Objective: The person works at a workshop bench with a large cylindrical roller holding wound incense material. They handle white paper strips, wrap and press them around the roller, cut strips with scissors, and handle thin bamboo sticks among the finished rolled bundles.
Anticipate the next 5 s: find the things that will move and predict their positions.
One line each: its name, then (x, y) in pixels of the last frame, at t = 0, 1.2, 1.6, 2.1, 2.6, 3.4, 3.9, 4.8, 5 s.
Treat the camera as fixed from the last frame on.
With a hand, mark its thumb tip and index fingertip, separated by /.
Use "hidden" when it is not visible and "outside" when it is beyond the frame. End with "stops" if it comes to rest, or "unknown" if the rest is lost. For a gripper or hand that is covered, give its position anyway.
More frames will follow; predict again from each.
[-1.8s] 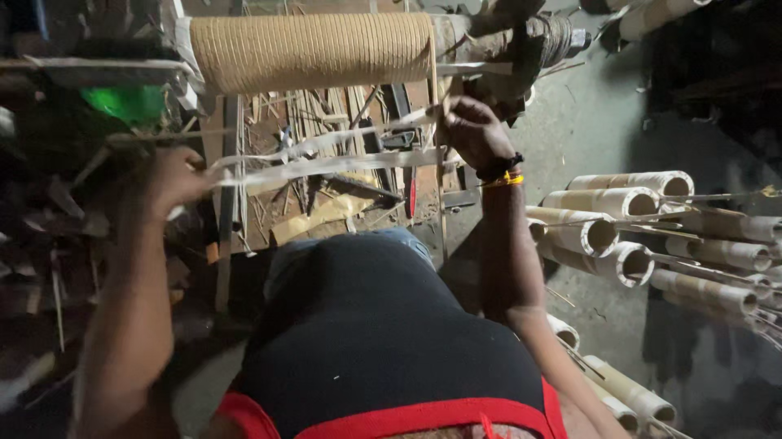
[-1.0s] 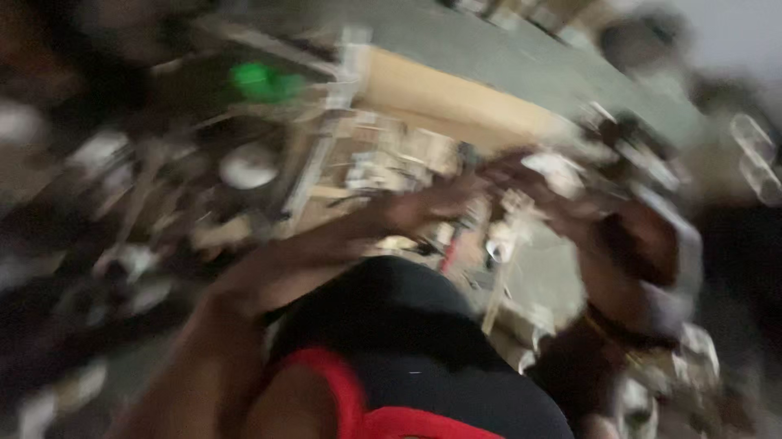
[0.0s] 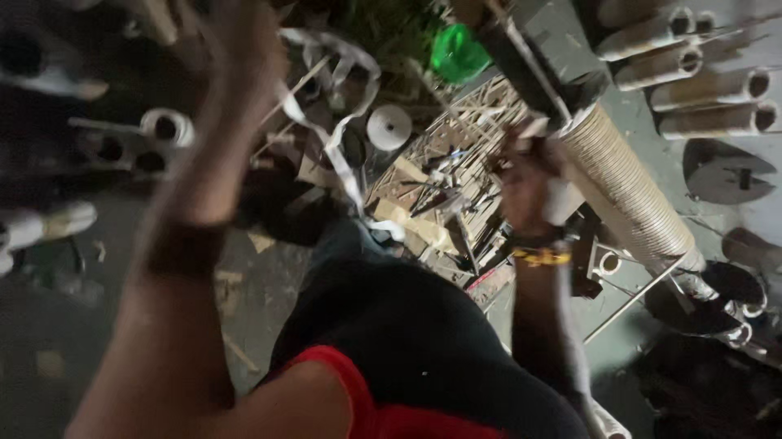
long white tape strip: (324, 128) (297, 90) (297, 90) (297, 90) (297, 90) (297, 90) (297, 90) (311, 101) (292, 91)
short thin tan stick: hidden (419, 113) (421, 109) (401, 105) (405, 113) (540, 205) (578, 225) (583, 261) (601, 284)
left hand: (317, 24)/outside (396, 144)/(403, 123) (398, 133)/(406, 117) (387, 117)/(386, 112) (391, 127)/(391, 120) (492, 214)/(509, 203) (538, 240)/(556, 231) (356, 133)/(355, 138) (353, 157)/(348, 148)
right hand: (527, 145)/(529, 138) (443, 108)/(440, 98) (441, 101)/(444, 101) (454, 96)/(480, 64) (466, 84)/(483, 72) (578, 212)/(592, 198) (612, 226)/(612, 211) (642, 241)/(632, 232) (621, 269)/(617, 249)

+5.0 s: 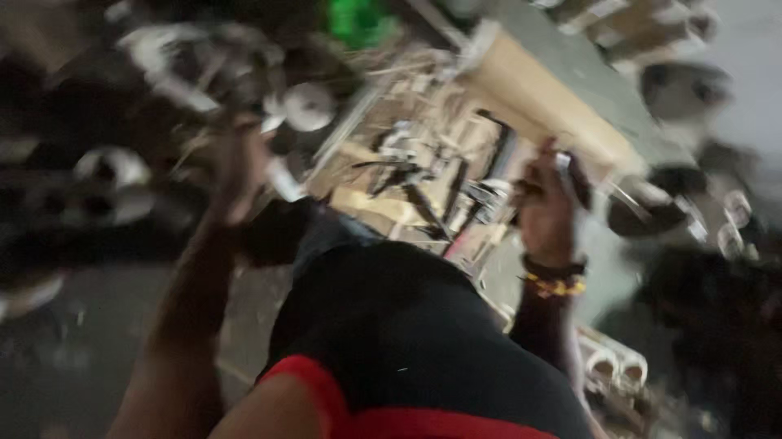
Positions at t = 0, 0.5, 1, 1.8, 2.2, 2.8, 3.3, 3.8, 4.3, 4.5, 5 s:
long white tape strip: (195, 85) (349, 149) (639, 240) (617, 241) (629, 223) (621, 217) (626, 212) (626, 211) (627, 209) (622, 208) (619, 229)
short thin tan stick: (538, 183) (631, 204) (652, 245) (660, 241) (661, 227) (657, 211) hidden hidden hidden hidden (650, 253)
left hand: (274, 134)/(266, 126) (515, 211)/(530, 190) (650, 262)/(680, 243) (631, 249)/(629, 235) (633, 242)/(642, 233) (643, 220)/(648, 217) (646, 221)/(650, 211) (646, 217)/(656, 207) (668, 219)/(664, 193) (661, 220)/(668, 193) (655, 238)/(661, 233)
right hand: (551, 160)/(543, 143) (646, 209)/(645, 188) (648, 254)/(663, 232) (652, 255)/(672, 236) (656, 245)/(669, 225) (658, 226)/(667, 208) (634, 230)/(657, 206) (635, 229)/(654, 210) (645, 238)/(646, 213) (645, 230)/(631, 214) (627, 245)/(650, 243)

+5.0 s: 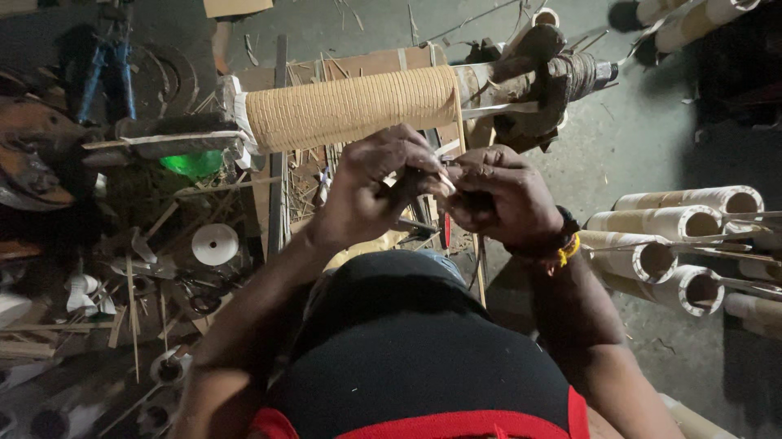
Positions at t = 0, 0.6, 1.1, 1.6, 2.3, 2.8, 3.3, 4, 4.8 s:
long white tape strip: (442, 179) (447, 174) (436, 190) (423, 212) (419, 221) (464, 205) (479, 199) (489, 194) (753, 75)
left hand: (443, 183)/(443, 176) (434, 177)/(443, 174) (410, 199)/(430, 192) (396, 219)/(408, 214) (409, 220)/(416, 219) (456, 206)/(457, 208) (485, 194)/(469, 200) (465, 211)/(456, 211) (683, 319)/(756, 316)
right hand: (446, 196)/(453, 185) (465, 180)/(455, 174) (452, 191)/(433, 206) (440, 219)/(423, 223) (430, 240)/(437, 212) (475, 212)/(473, 200) (490, 213)/(483, 203) (518, 198)/(508, 202) unknown

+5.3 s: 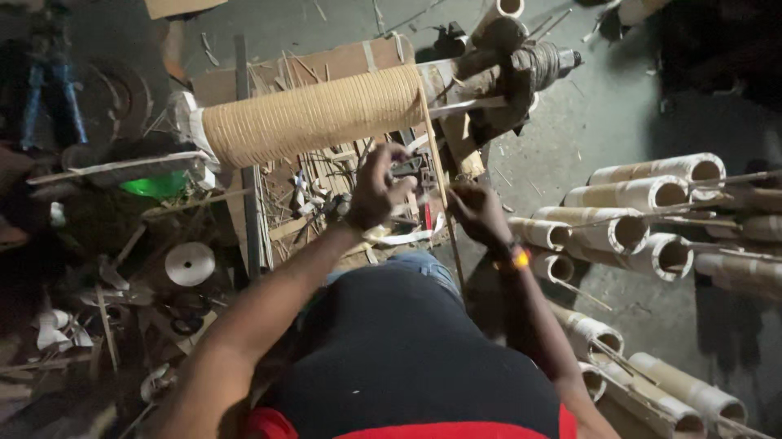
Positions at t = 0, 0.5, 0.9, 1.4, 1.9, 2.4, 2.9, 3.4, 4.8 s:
long white tape strip: (409, 234) (390, 236) (372, 229) (369, 231) (276, 189) (477, 1) (779, 184) (471, 154) (400, 152)
short thin tan stick: (440, 195) (436, 137) (425, 131) (427, 133) (427, 131) hidden hidden hidden (429, 143)
left hand: (418, 179)/(417, 166) (404, 142)/(397, 151) (391, 102)/(377, 109) (393, 120)/(373, 131) (295, 174)/(257, 189) (477, 181)/(435, 166) (699, 209)/(689, 203) (421, 93)/(432, 93) (433, 104)/(432, 92)
right hand: (454, 197)/(449, 195) (443, 131)/(436, 143) (432, 103)/(425, 106) (432, 108)/(427, 109) (428, 112)/(427, 107) (416, 114)/(422, 119) (421, 101)/(419, 108) (430, 82)/(418, 93) (431, 113)/(429, 100)

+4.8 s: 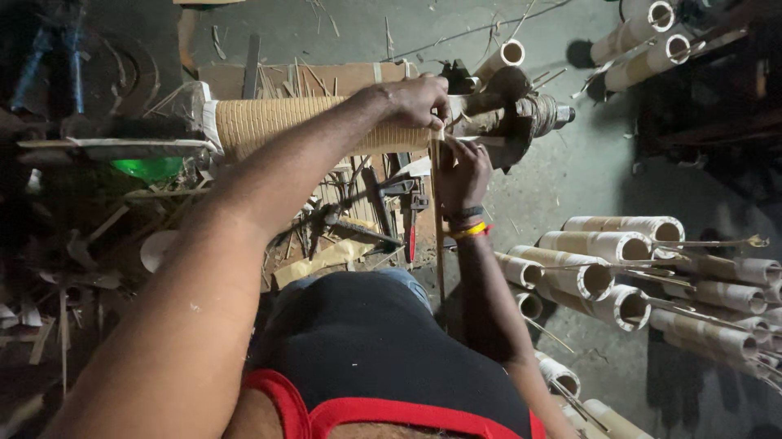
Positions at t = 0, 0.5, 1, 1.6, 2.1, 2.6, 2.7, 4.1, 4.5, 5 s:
long white tape strip: (409, 174) (402, 181) (418, 161) (395, 178) (399, 168) (399, 169) (402, 172) (405, 179) (398, 195) (424, 217)
short thin tan stick: (437, 171) (437, 175) (438, 179) (442, 181) (440, 183) hidden hidden (446, 184) (442, 183) (431, 180)
left hand: (446, 135)/(447, 124) (448, 136)/(446, 125) (435, 143)/(429, 130) (397, 168)/(408, 171) (384, 173)/(366, 187) (380, 183)/(369, 185) (376, 190)/(374, 189) (384, 197)/(375, 212) (367, 220)/(356, 243) (412, 277)/(406, 290)
right hand: (444, 144)/(445, 131) (449, 141)/(429, 141) (440, 137)/(429, 148) (445, 136)/(436, 149) (461, 137)/(449, 147) (456, 128)/(456, 133) (460, 130)/(456, 135) (446, 133)/(442, 131) (444, 128)/(441, 125) (437, 151)/(434, 140)

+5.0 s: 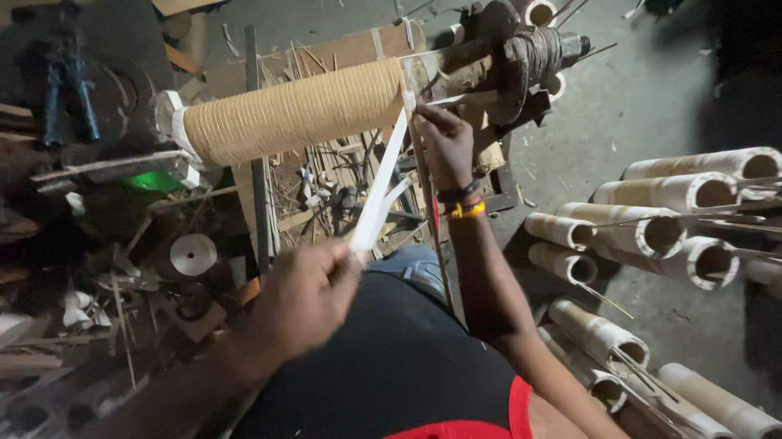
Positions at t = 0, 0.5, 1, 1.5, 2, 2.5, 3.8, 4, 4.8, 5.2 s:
long white tape strip: (376, 201) (504, 189) (487, 238) (472, 211) (444, 207) (358, 211) (416, 246) (462, 230) (493, 190) (469, 217)
left hand: (367, 267)/(366, 279) (583, 280)/(570, 273) (509, 166)/(487, 165) (409, 139)/(406, 152) (408, 141)/(408, 155) (348, 229)/(341, 248) (428, 305)/(419, 327) (515, 309)/(502, 309) (626, 261)/(596, 244) (413, 150)/(410, 144)
right hand: (420, 119)/(416, 108) (399, 138)/(411, 122) (419, 124)/(407, 125) (408, 143)/(406, 163) (464, 184)/(444, 188) (581, 257)/(571, 245) (420, 122)/(414, 116) (443, 225)/(435, 222) (460, 273)/(454, 279) (404, 174)/(401, 180)

